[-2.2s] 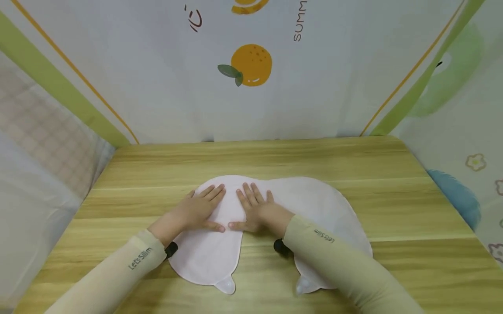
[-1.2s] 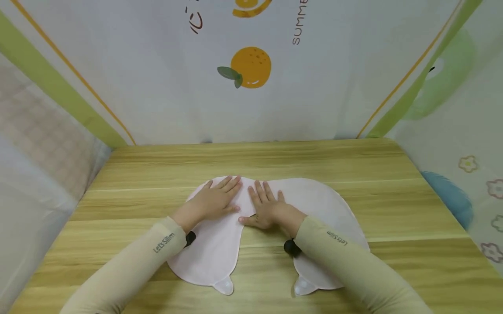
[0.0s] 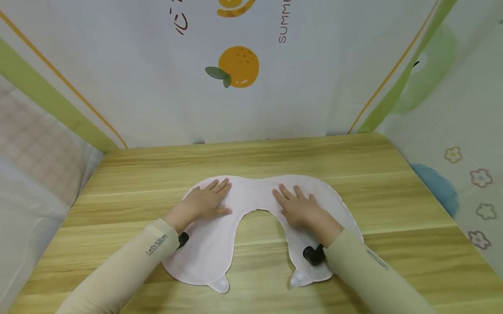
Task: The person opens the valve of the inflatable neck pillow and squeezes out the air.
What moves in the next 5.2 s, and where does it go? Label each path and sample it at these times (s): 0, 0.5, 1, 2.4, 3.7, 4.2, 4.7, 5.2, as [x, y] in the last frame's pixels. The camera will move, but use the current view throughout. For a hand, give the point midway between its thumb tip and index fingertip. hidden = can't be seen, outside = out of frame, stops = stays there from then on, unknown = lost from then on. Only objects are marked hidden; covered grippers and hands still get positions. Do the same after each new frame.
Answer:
left hand: [227, 197] [226, 197] [225, 197] [224, 200] [219, 204] [217, 206] unknown
right hand: [274, 200] [274, 204] [285, 206] [280, 212] [307, 210] [291, 240] [292, 244] [311, 241]

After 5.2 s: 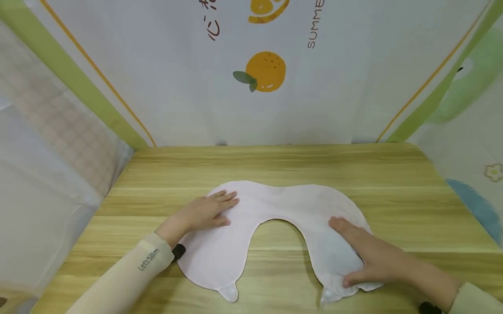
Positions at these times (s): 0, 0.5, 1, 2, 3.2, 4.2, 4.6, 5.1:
left hand: [230, 211] [230, 215] [233, 226] [241, 201] [207, 228] [213, 240] [213, 236] [212, 231]
right hand: [332, 252] [349, 240] [319, 221] [309, 208] [338, 239] [331, 258] [330, 252] [328, 244]

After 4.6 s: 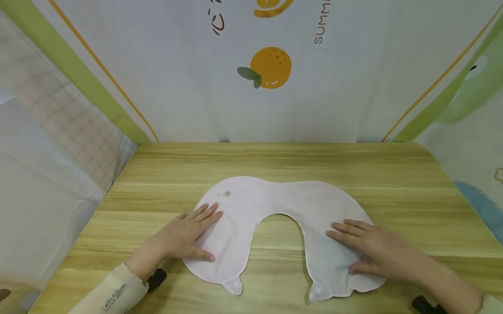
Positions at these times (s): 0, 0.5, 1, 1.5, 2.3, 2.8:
pale pink inflatable neck pillow: [281, 200] [278, 195] [276, 189] [275, 181] [274, 169] [276, 162]
left hand: [215, 235] [214, 229] [214, 221] [215, 214] [218, 199] [220, 192]
right hand: [334, 253] [331, 245] [327, 233] [325, 220] [321, 201] [320, 192]

